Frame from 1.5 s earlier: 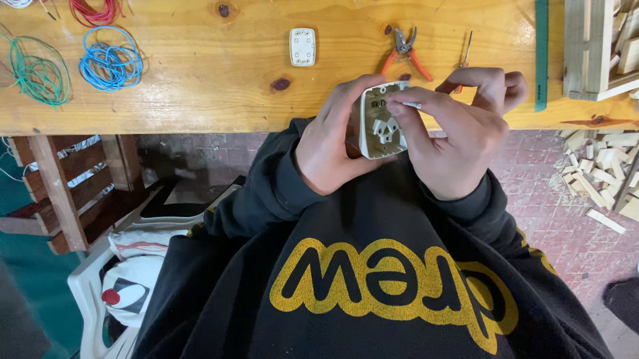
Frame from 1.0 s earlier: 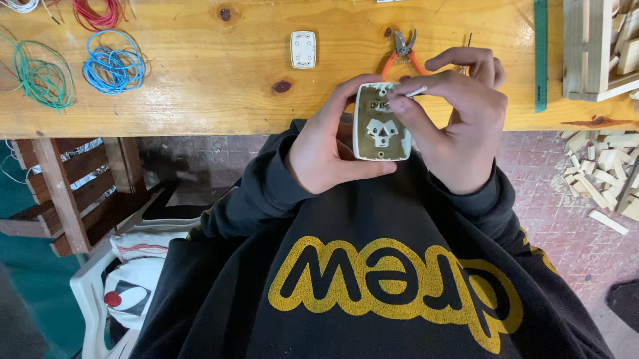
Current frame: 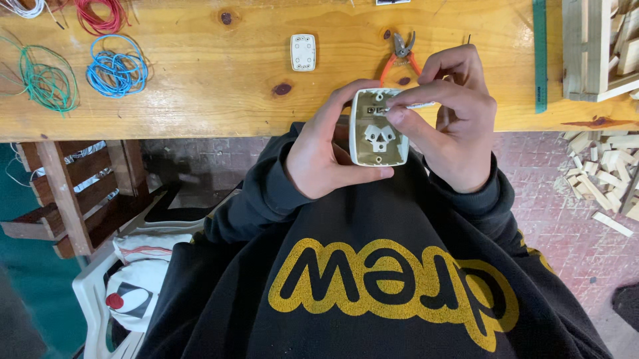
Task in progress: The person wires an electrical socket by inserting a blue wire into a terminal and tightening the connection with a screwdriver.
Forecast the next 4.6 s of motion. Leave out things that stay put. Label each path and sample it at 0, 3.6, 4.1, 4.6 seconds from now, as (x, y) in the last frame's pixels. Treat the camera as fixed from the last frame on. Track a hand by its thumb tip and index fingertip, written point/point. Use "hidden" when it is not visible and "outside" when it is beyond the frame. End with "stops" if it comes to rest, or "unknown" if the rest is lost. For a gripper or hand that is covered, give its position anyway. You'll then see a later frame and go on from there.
white socket housing: (379, 127) (353, 64) (352, 61) (343, 49)
short white wire: (411, 107) (371, 60) (369, 57) (359, 39)
left hand: (391, 175)/(376, 86) (364, 95)/(351, 38) (364, 92)/(348, 35) (360, 85)/(335, 18)
right hand: (390, 107)/(391, 98) outside unknown

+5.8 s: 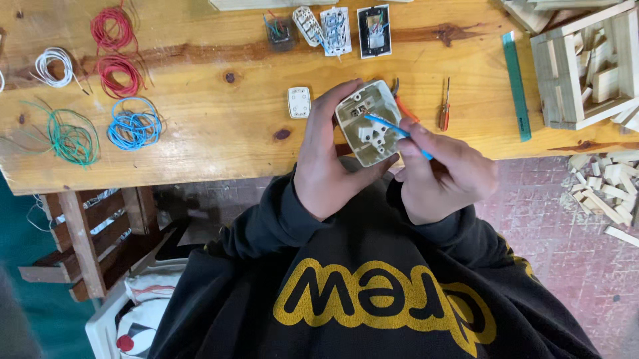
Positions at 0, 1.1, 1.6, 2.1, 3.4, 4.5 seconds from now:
white socket housing: (371, 124) (371, 121) (372, 119) (348, 101) (353, 104) (348, 101)
short blue wire: (399, 133) (386, 129) (386, 126) (493, 112) (295, 122) hidden
left hand: (391, 154)/(356, 88) (393, 151)/(356, 89) (393, 147)/(357, 85) (359, 123)/(343, 85) (300, 121)/(315, 124) (348, 117)/(339, 86)
right hand: (396, 140)/(411, 134) (389, 131)/(397, 131) (390, 127)/(399, 127) (507, 114)/(511, 114) (345, 128)/(349, 117) (351, 81)/(352, 76)

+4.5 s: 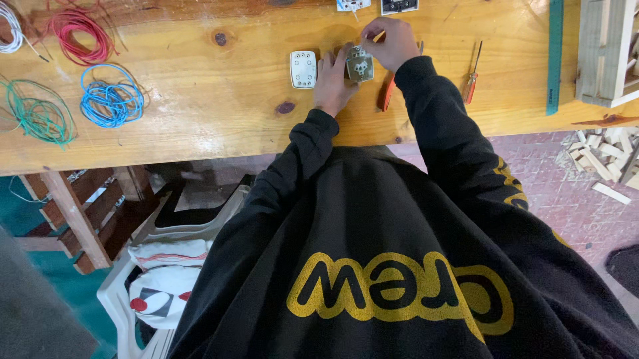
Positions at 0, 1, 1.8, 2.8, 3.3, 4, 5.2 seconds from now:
short blue wire: hidden hidden hidden (325, 80) (330, 76) (376, 177) hidden
left hand: (357, 82)/(349, 45) (358, 80)/(349, 43) (353, 81)/(346, 43) (336, 80)/(333, 81) (334, 80)/(341, 86) (377, 177)/(360, 188) (370, 190)/(371, 208)
right hand: (365, 40)/(366, 34) (358, 47)/(370, 60) (357, 50)/(367, 63) unknown

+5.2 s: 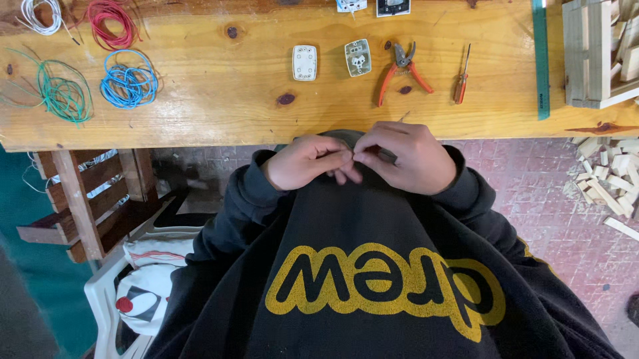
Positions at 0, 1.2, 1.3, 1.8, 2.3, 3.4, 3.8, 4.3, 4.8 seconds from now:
white socket housing: (357, 58) (357, 58) (357, 58) (357, 58) (357, 58) (357, 58) (354, 62) (383, 57) (388, 104)
short blue wire: hidden hidden hidden hidden hidden (379, 104) (413, 81) (432, 67) (430, 104)
left hand: (352, 157)/(353, 175) (348, 129)/(348, 128) (348, 128)/(344, 134) (351, 124)/(344, 127) (353, 124)/(346, 137) (364, 90)/(365, 96) (361, 91)/(344, 41) (387, 90)/(371, 29) (397, 140)/(376, 66)
right hand: (358, 156)/(356, 156) (364, 130)/(364, 132) (364, 132)/(363, 134) (361, 129)/(361, 131) (366, 127)/(363, 129) (379, 102)/(375, 96) (405, 76)/(409, 73) (418, 62)/(416, 59) (420, 96)/(412, 83)

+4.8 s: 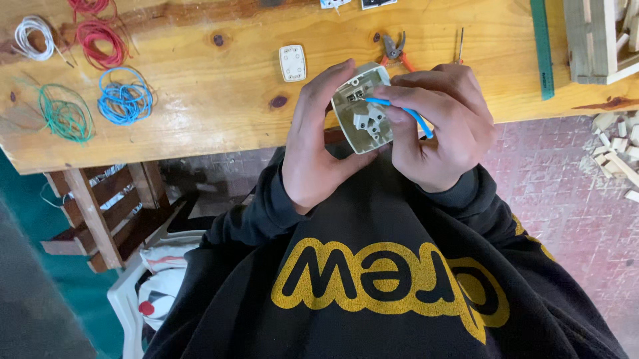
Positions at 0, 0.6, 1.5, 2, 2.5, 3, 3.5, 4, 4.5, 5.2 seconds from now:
white socket housing: (365, 110) (369, 107) (375, 105) (374, 112) (378, 119) (381, 129) (384, 132) (381, 130) (377, 134) (372, 132)
short blue wire: (404, 110) (402, 112) (404, 110) (391, 101) (404, 89) (407, 85) (407, 82) (400, 89) (387, 94) (376, 77)
left hand: (382, 142)/(351, 71) (381, 135)/(356, 71) (379, 132)/(367, 72) (381, 143)/(365, 77) (387, 153)/(370, 82) (397, 165)/(372, 85) (402, 169)/(373, 92) (399, 167)/(370, 94) (395, 169)/(369, 105) (389, 164)/(358, 96)
right hand: (393, 103)/(385, 89) (397, 106)/(389, 92) (396, 98)/(393, 92) (381, 98)/(389, 104) (386, 87)/(396, 97) (382, 96)/(388, 101) (375, 90)/(392, 97) (371, 94)/(392, 96) (365, 99)/(390, 105) (354, 107)/(362, 115)

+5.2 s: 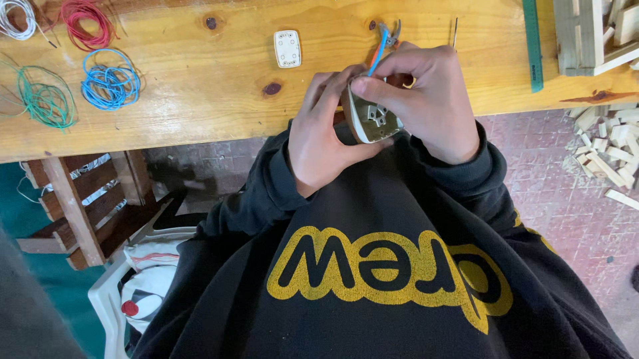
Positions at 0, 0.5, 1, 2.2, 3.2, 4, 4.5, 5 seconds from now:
white socket housing: (373, 109) (366, 103) (350, 70) (347, 54) (342, 33) stops
short blue wire: (378, 52) (365, 51) (338, 28) (342, 55) (338, 32) (338, 32) hidden hidden
left hand: (391, 142)/(360, 70) (384, 138)/(350, 66) (361, 111)/(338, 44) (354, 74)/(340, 41) (332, 67)/(315, 47) (320, 69)/(312, 60) (376, 11)/outside (405, 14)/outside
right hand: (357, 81)/(365, 89) (366, 74)/(372, 69) (399, 60)/(397, 74) outside unknown

